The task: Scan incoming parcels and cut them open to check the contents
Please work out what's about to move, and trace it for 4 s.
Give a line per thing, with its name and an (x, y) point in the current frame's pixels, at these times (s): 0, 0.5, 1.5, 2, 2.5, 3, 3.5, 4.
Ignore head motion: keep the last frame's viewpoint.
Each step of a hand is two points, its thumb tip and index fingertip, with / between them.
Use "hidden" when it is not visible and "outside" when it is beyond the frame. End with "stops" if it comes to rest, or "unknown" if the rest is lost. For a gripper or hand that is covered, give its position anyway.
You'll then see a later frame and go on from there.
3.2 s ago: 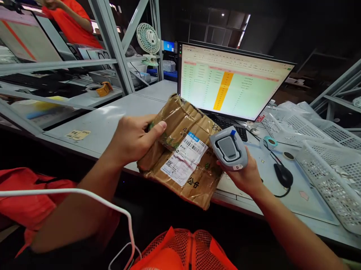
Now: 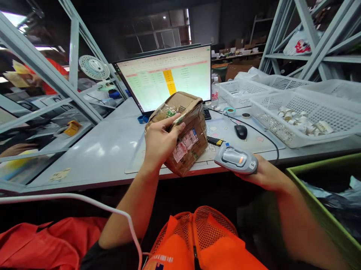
brown taped cardboard parcel: (179, 133) (175, 136) (143, 152) (148, 148) (145, 149) stops
gray handheld barcode scanner: (236, 160) (236, 159) (221, 131) (203, 129) stops
left hand: (183, 124)/(180, 115) (176, 123)/(174, 114) (116, 153)/(114, 151) (140, 150)/(143, 143) (138, 154)/(140, 148) (140, 155)/(141, 150) (150, 160)/(147, 149) (153, 168)/(150, 148)
right hand: (234, 175)/(225, 159) (234, 172)/(226, 157) (219, 136)/(227, 131) (151, 136)/(148, 130) (147, 154)/(146, 147) (140, 152)/(139, 149) (146, 144)/(141, 142) (153, 144)/(148, 144)

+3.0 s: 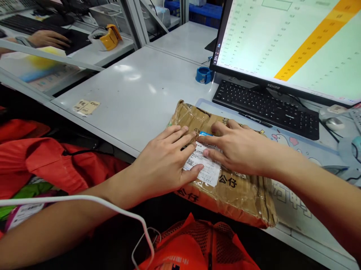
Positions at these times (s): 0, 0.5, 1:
left hand: (203, 165)/(200, 145) (217, 189)/(211, 152) (219, 210)/(215, 152)
right hand: (202, 154)/(196, 140) (216, 144)/(205, 129) (225, 149)/(214, 140)

